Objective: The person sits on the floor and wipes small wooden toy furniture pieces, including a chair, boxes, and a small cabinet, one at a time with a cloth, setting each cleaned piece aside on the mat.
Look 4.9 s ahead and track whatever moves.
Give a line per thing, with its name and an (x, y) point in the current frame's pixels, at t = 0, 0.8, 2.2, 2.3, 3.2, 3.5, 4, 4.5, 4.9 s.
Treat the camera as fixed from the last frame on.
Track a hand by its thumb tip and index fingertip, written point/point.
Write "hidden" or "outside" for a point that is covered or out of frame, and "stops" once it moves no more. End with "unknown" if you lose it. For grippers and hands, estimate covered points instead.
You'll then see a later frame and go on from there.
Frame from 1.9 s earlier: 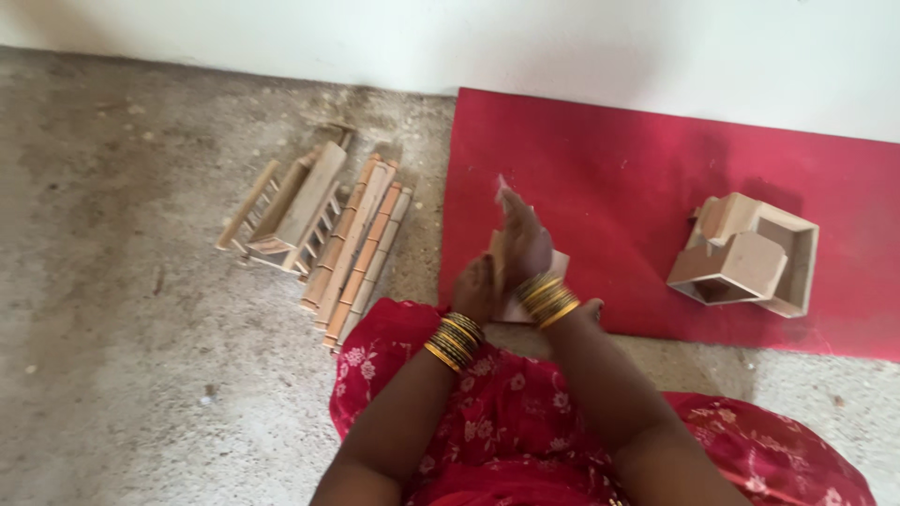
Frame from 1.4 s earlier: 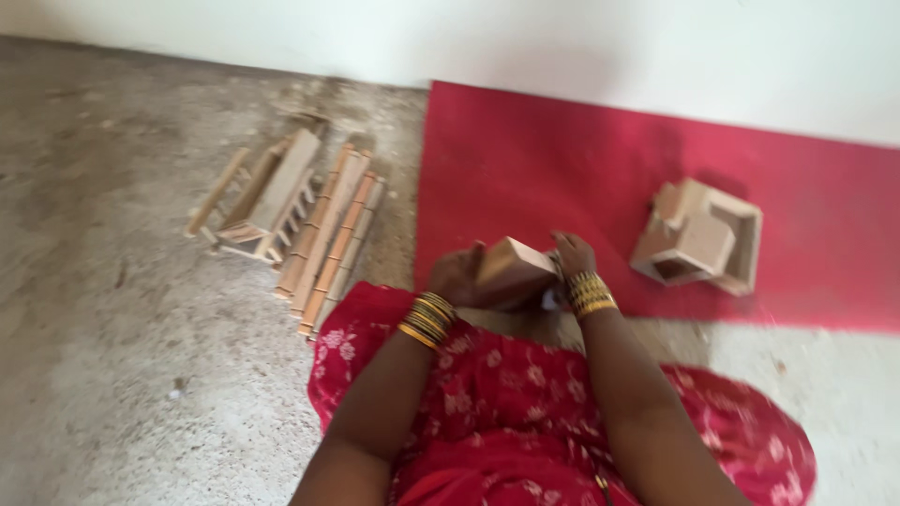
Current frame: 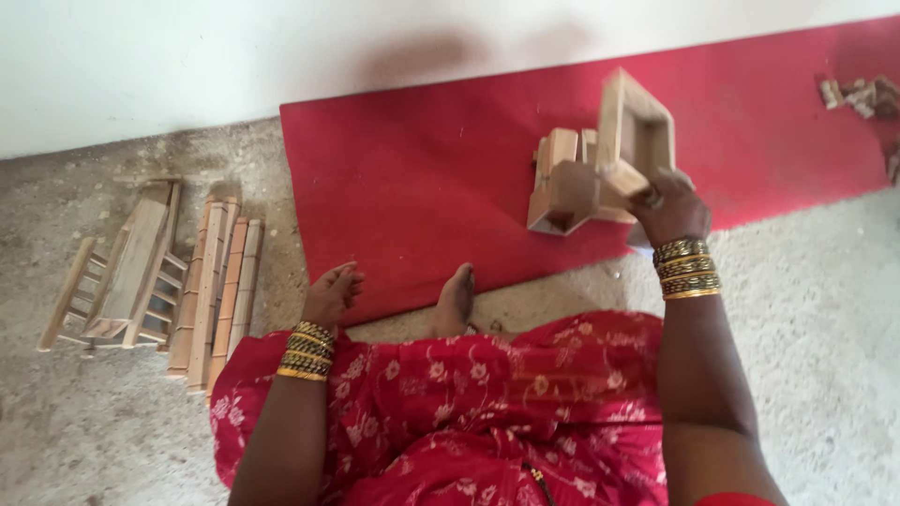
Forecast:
shallow wooden tray: (636, 135) (623, 162) (602, 172) stops
shallow wooden tray: (129, 267) (129, 267) (116, 230) (125, 220) (387, 283) (394, 261) (395, 269) (391, 265) (400, 261)
white wiping cloth: (658, 197) (659, 204) (485, 274) (481, 276) (402, 233) (376, 286) (417, 243) (412, 229) (384, 237)
left hand: (348, 267)/(355, 262) (354, 251)/(361, 254) (150, 248)/(122, 274) (144, 238)/(124, 256) (338, 269)/(355, 271) (334, 255)/(356, 266) (365, 264)/(378, 295) (356, 255)/(376, 290) (354, 259)/(375, 285)
right hand: (624, 205)/(643, 187) (637, 205)/(636, 194) (469, 298)/(463, 284) (470, 292)/(467, 285) (399, 235)/(403, 216) (380, 276)/(384, 250) (416, 220)/(418, 235) (432, 203)/(426, 212) (393, 248)/(390, 243)

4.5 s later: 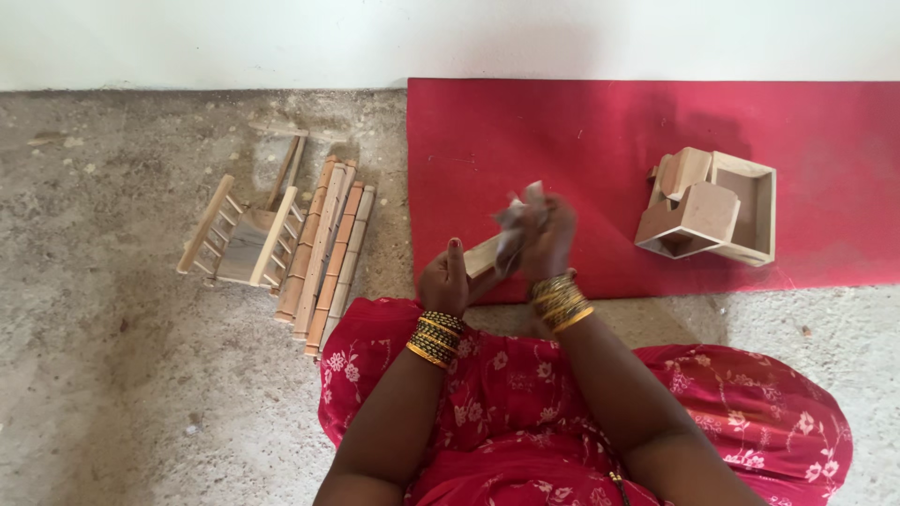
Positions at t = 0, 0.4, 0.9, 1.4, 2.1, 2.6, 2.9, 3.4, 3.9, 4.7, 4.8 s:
shallow wooden tray: (489, 257) (501, 255) (496, 257) (497, 256) (497, 256) (497, 256) (497, 256) (491, 257) (495, 256) (463, 240) (459, 243)
white wiping cloth: (515, 225) (490, 228) (508, 225) (500, 228) (491, 229) (503, 229) (499, 228) (527, 220) (536, 215) (481, 259) (486, 257)
left hand: (456, 240)/(464, 277) (456, 244)/(465, 272) (454, 245)/(463, 274) (451, 243)/(462, 273) (449, 242)/(462, 273) (451, 243)/(469, 259) (449, 241)/(465, 261) (450, 242)/(459, 276) (468, 259)/(471, 262) (421, 240)/(443, 230) (409, 243)/(427, 232)
right hand: (541, 204)/(533, 212) (497, 241)/(493, 235) (494, 247)/(492, 250) (489, 252)/(488, 249) (484, 255)/(483, 248) (480, 258)/(481, 254) (479, 256)/(477, 251) (508, 234)/(508, 234) (525, 221)/(525, 215) (469, 308)/(458, 296) (476, 300)/(469, 292)

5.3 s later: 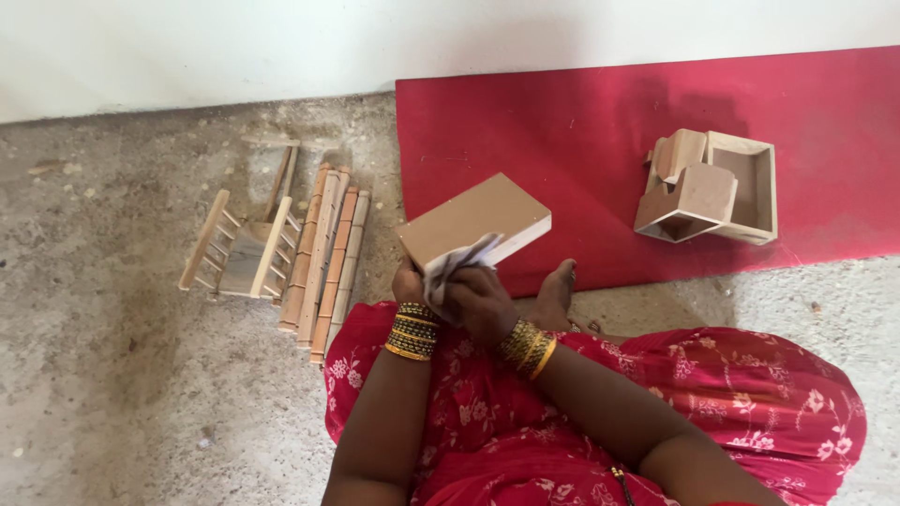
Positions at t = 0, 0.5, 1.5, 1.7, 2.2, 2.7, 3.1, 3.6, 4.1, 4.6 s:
shallow wooden tray: (474, 225) (466, 220) (488, 249) (489, 240) (478, 270) (481, 276) (484, 277) (483, 274) (487, 276) (485, 265)
white wiping cloth: (456, 268) (548, 214) (557, 253) (568, 216) (553, 224) (468, 272) (460, 269) (486, 259) (473, 262) (455, 254)
left hand: (404, 239)/(430, 228) (394, 247)/(417, 233) (402, 238)/(434, 248) (413, 237)/(442, 240) (445, 261)/(436, 226) (439, 235)/(439, 229) (440, 237)/(443, 235) (443, 238)/(443, 235) (446, 235)/(448, 236) (432, 239)/(434, 231)
right hand: (451, 296)/(448, 286) (519, 242)/(516, 233) (544, 220)/(537, 216) (591, 197)/(572, 187) (589, 202)/(577, 200) (471, 279)/(464, 265) (458, 267)/(449, 258) (477, 258)/(463, 262) (474, 258)/(465, 251) (456, 274)/(452, 272)

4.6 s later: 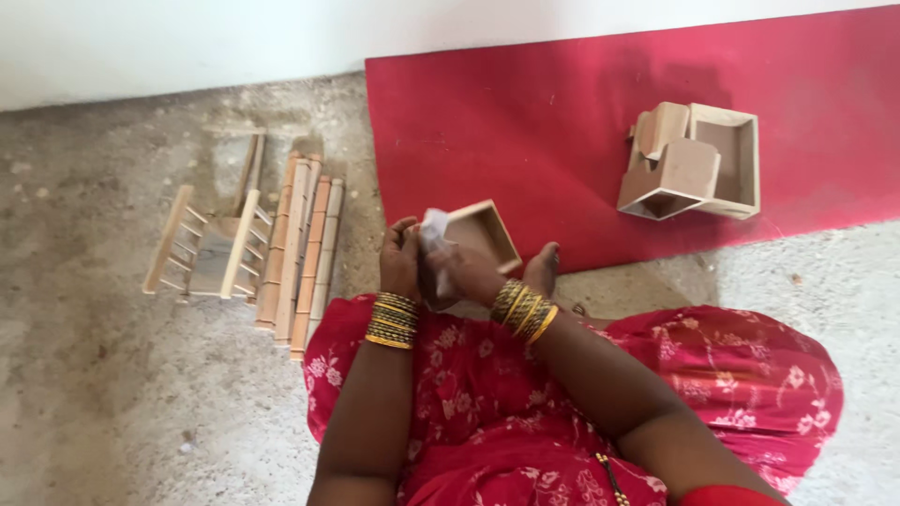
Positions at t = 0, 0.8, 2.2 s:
shallow wooden tray: (468, 252) (600, 154) (593, 163)
white wiping cloth: (437, 242) (578, 186) (585, 254)
left hand: (413, 227)/(415, 219) (433, 228)/(436, 224) (298, 292)/(290, 294)
right hand: (439, 262)/(436, 260) (583, 195)/(563, 184) (596, 275)/(589, 259)

